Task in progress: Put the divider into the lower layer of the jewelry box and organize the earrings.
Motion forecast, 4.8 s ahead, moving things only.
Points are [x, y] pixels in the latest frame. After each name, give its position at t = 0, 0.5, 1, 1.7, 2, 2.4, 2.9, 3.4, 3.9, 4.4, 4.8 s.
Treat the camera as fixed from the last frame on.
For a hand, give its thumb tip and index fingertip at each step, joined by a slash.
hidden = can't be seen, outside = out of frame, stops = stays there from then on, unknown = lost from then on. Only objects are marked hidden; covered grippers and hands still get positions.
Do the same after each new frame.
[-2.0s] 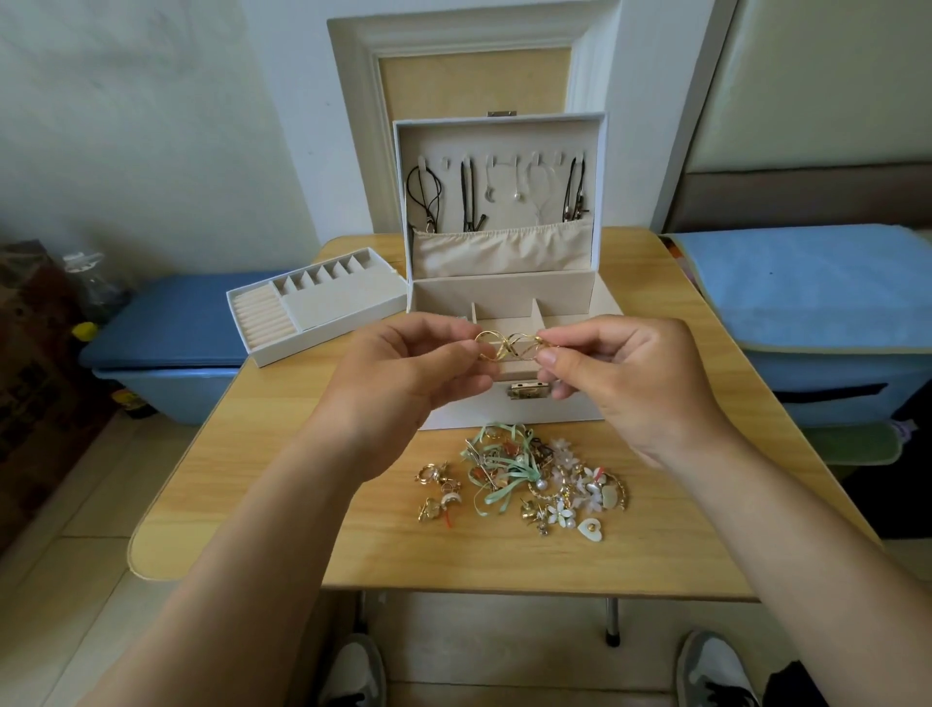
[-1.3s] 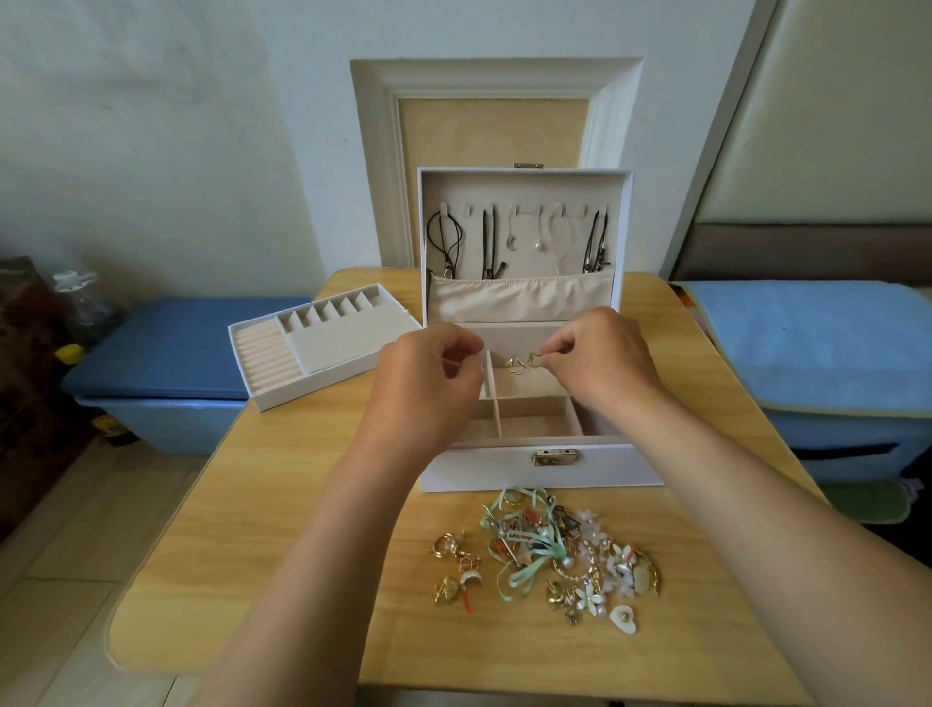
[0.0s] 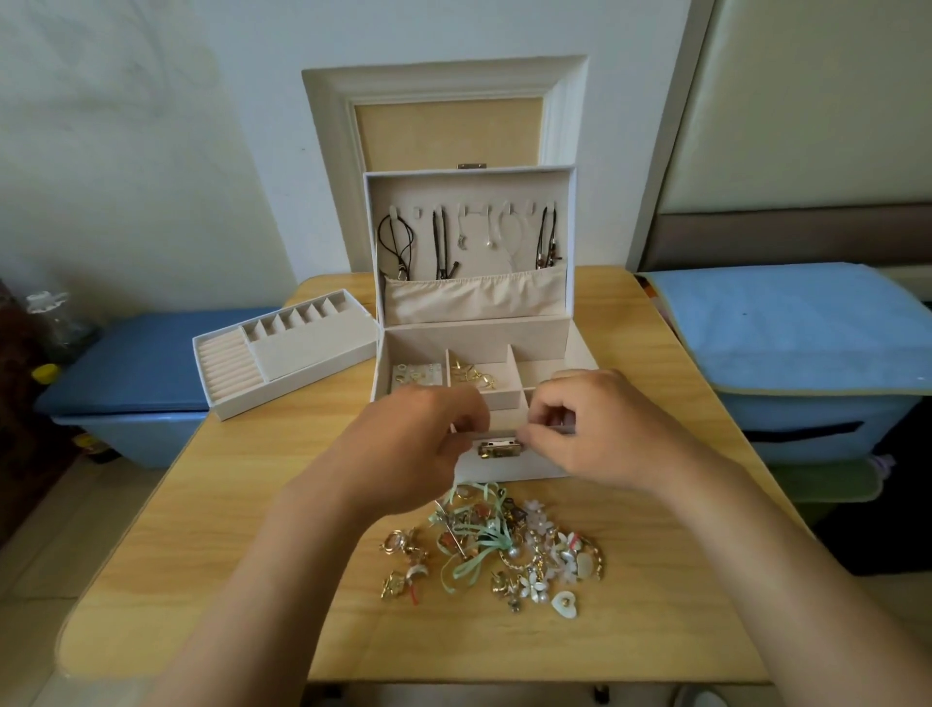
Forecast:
white jewelry box: [478, 332] [491, 298] [492, 290] [489, 275] [489, 261] [489, 254] stops
small gold ring earring: hidden [467, 428] [467, 428] [467, 428] [467, 428] [467, 428] [467, 428] [469, 448] hidden hidden hidden
left hand: [466, 433]/[482, 431] [464, 386]/[468, 383] [435, 371]/[443, 348] [428, 373]/[441, 330] [431, 382]/[431, 319] [437, 381]/[437, 321] [423, 379]/[429, 345] [437, 445]/[454, 449] [468, 494]/[483, 474] [458, 487]/[482, 485] [323, 406]/[330, 380]
right hand: [517, 430]/[536, 439] [516, 380]/[533, 386] [535, 363]/[528, 351] [522, 355]/[525, 361] [524, 334]/[522, 337] [524, 321]/[522, 323] [524, 317]/[512, 304] [484, 430]/[459, 444] [527, 463]/[482, 450] [517, 465]/[480, 451] [475, 410]/[443, 399]

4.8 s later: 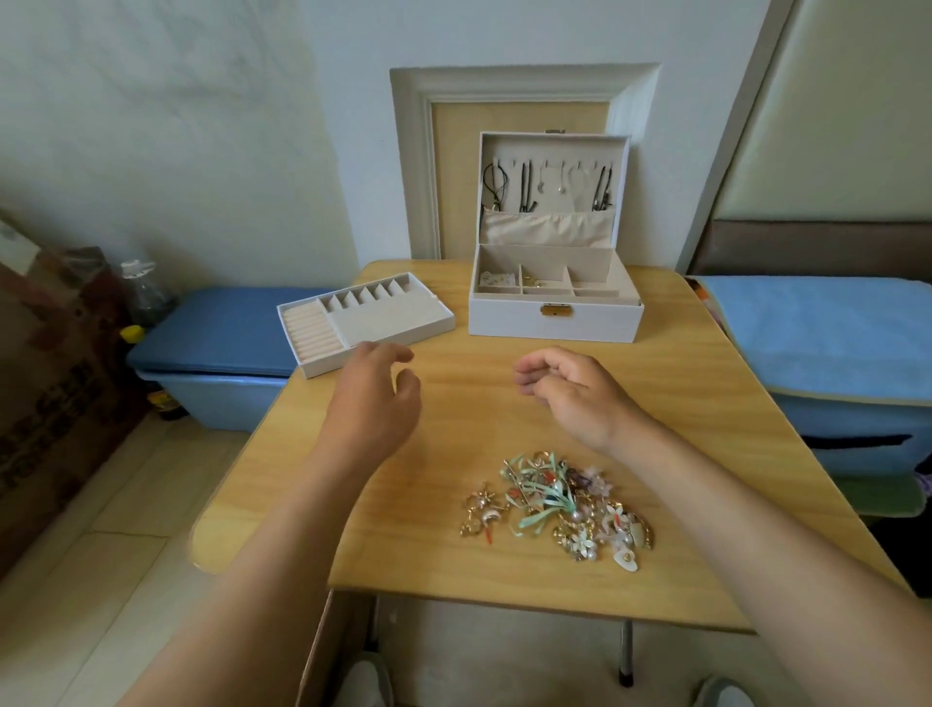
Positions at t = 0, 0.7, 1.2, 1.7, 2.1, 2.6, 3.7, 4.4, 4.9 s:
white divider tray: [366, 321] [352, 313] [346, 289] [540, 347] [566, 385] stops
green ribbon pearl earring: [550, 504] [550, 504] [550, 504] [550, 504] [550, 504] [549, 497] [568, 416] [594, 368] [580, 380]
left hand: [406, 366]/[409, 345] [325, 359]/[326, 335] [284, 333]/[292, 356] [464, 382]/[453, 337] [480, 406]/[489, 390] [508, 388]/[517, 377] [579, 427]/[586, 414] [575, 433]/[587, 417] [534, 372]/[556, 340]
right hand: [539, 381]/[511, 369] [428, 325]/[426, 302] [421, 296]/[427, 297] [597, 409]/[630, 366] [616, 434]/[649, 406] [564, 476]/[570, 480] [589, 431]/[593, 414] [622, 347]/[617, 336] [603, 366]/[598, 354]

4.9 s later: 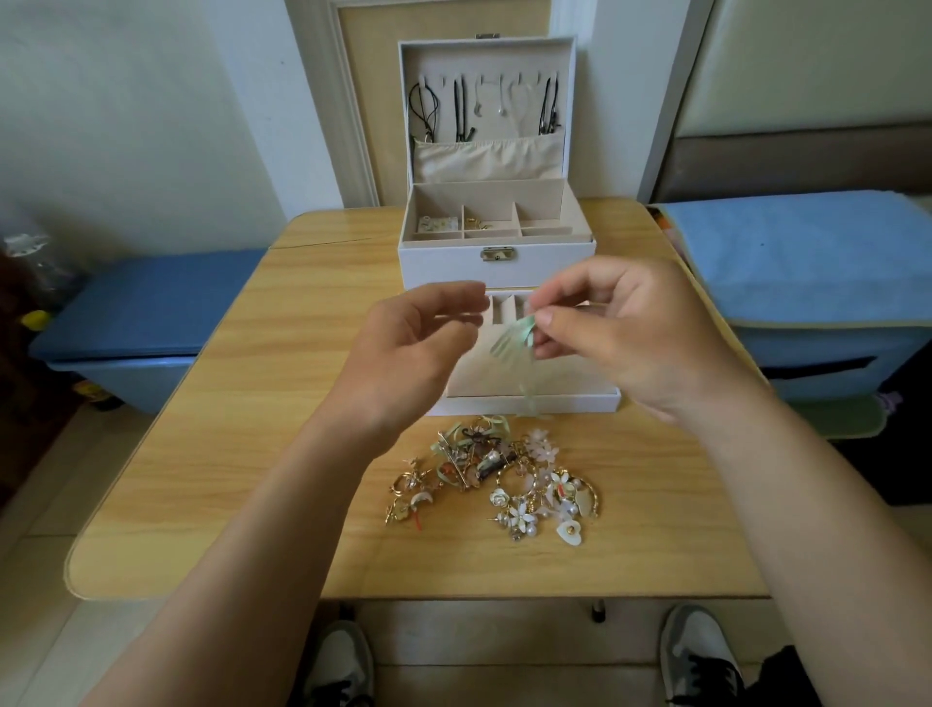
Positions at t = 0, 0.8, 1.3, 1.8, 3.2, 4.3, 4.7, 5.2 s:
green ribbon pearl earring: [520, 338] [482, 331] [434, 316] [444, 325] [479, 334] [490, 376] [491, 376] [504, 377]
green ribbon pearl earring: [475, 439] [475, 439] [475, 439] [475, 451] [518, 344] [520, 360] [528, 357] [527, 370]
left hand: [463, 334]/[486, 294] [470, 342]/[486, 362] [432, 320]/[452, 335] [440, 330]/[464, 347] [478, 310]/[509, 314] [509, 353]/[524, 368] [515, 344]/[526, 358] [527, 357]/[532, 376]
right hand: [540, 320]/[533, 308] [480, 335]/[472, 313] [494, 452]/[474, 453] [489, 452]/[487, 441] [520, 317]/[506, 303] [523, 349]/[498, 329] [530, 340]/[506, 327] [526, 354]/[510, 346]

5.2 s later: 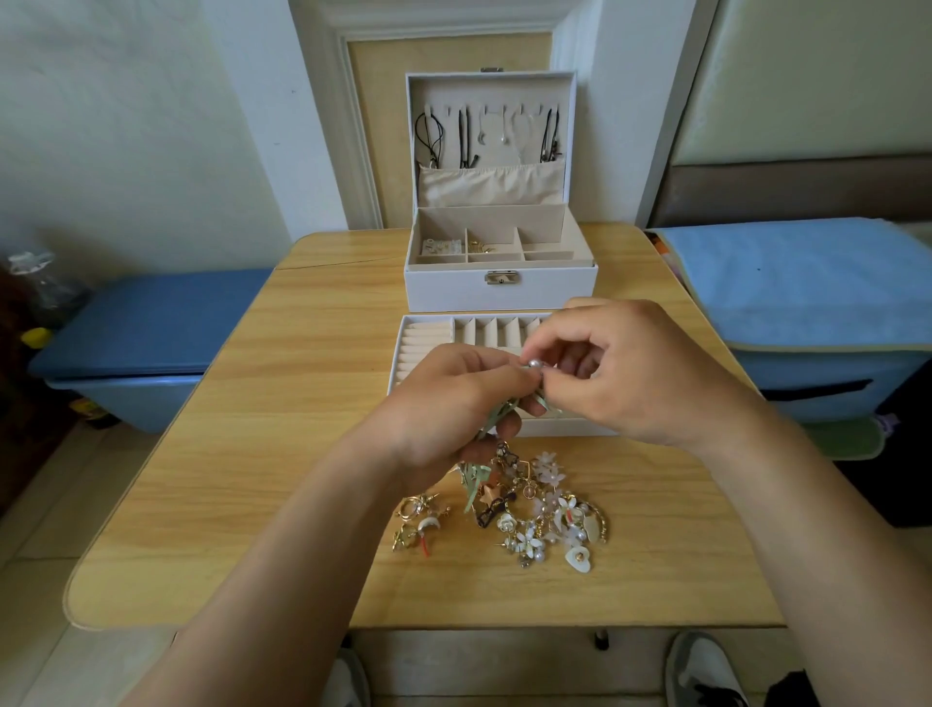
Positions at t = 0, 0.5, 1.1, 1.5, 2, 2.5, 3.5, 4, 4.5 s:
green ribbon pearl earring: [511, 401] [524, 389] [525, 375] [542, 369] [546, 366] [537, 364] [544, 355] [552, 359] [540, 358]
green ribbon pearl earring: [534, 394] [540, 386] [531, 372] [548, 368] [552, 365] [543, 364] [550, 356] [558, 359] [544, 358]
left hand: [535, 381]/[540, 401] [540, 371]/[559, 395] [540, 377]/[534, 420] [528, 372]/[549, 402] [541, 361]/[548, 394] [537, 362]/[541, 392] [530, 352]/[536, 382] [542, 357]/[547, 388] [540, 356]/[544, 385]
right hand: [534, 379]/[519, 371] [544, 365]/[532, 355] [540, 370]/[529, 356] [554, 360]/[544, 348] [555, 364]/[542, 356] [549, 361]/[545, 365] [543, 334]/[529, 339] [559, 371]/[557, 353] [548, 360]/[539, 358]

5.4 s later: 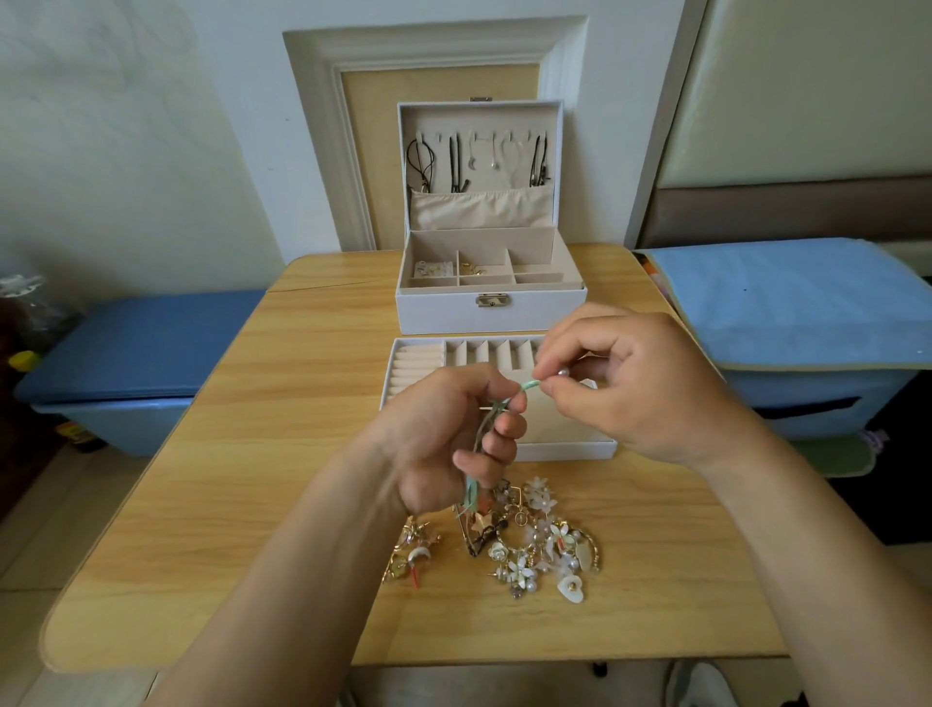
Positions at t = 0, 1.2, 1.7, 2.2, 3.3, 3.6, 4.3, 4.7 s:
green ribbon pearl earring: [521, 389] [522, 377] [519, 375] [527, 374] [542, 353] [541, 379] [514, 377] [516, 379]
green ribbon pearl earring: [530, 385] [533, 373] [528, 369] [532, 371] [546, 350] [550, 377] [517, 374] [520, 375]
left hand: [521, 402]/[520, 409] [523, 388]/[531, 400] [523, 383]/[540, 390] [522, 391]/[523, 396] [534, 385]/[537, 410] [543, 391]/[536, 412] [512, 383]/[524, 390] [521, 392]/[540, 403]
right hand: [545, 383]/[537, 380] [539, 372]/[529, 364] [546, 364]/[543, 361] [540, 374]/[530, 360] [560, 339]/[552, 357] [540, 375]/[533, 386] [524, 371]/[518, 359] [529, 366]/[517, 366]

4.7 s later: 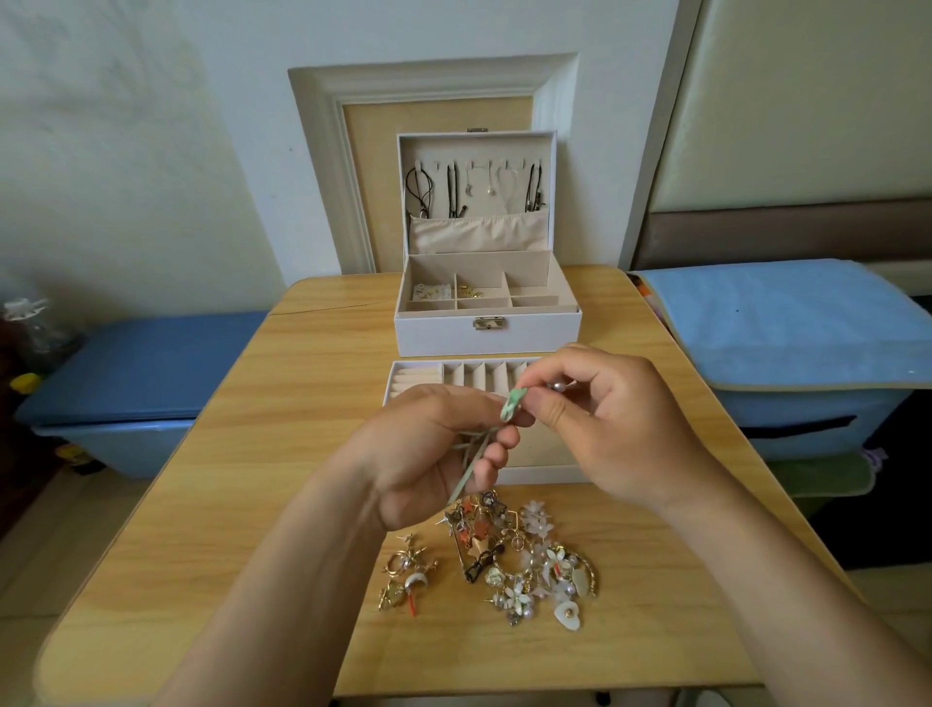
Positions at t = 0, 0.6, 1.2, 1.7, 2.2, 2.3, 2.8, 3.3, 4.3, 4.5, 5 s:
green ribbon pearl earring: [511, 404] [516, 432] [520, 412] [523, 441] [528, 372] [528, 375] [554, 400] [544, 432] [525, 371] [535, 370] [555, 365]
green ribbon pearl earring: [515, 399] [522, 434] [525, 411] [525, 447] [532, 371] [532, 375] [562, 399] [547, 433] [531, 367] [541, 366] [561, 361]
left hand: [516, 416]/[535, 427] [522, 408]/[520, 426] [515, 398]/[525, 406] [520, 414]/[527, 413] [537, 400]/[544, 412] [534, 409]/[543, 419] [529, 407]/[535, 406] [538, 416]/[538, 420] [509, 384]/[505, 382] [517, 384]/[513, 384] [538, 387]/[540, 386]
right hand: [524, 391]/[512, 391] [522, 424]/[515, 436] [528, 413]/[524, 399] [527, 450]/[528, 439] [536, 373]/[543, 362] [536, 380]/[533, 372] [536, 406]/[527, 403] [549, 420]/[545, 411] [533, 408]/[528, 402] [529, 395]/[521, 390] [547, 384]/[538, 373]

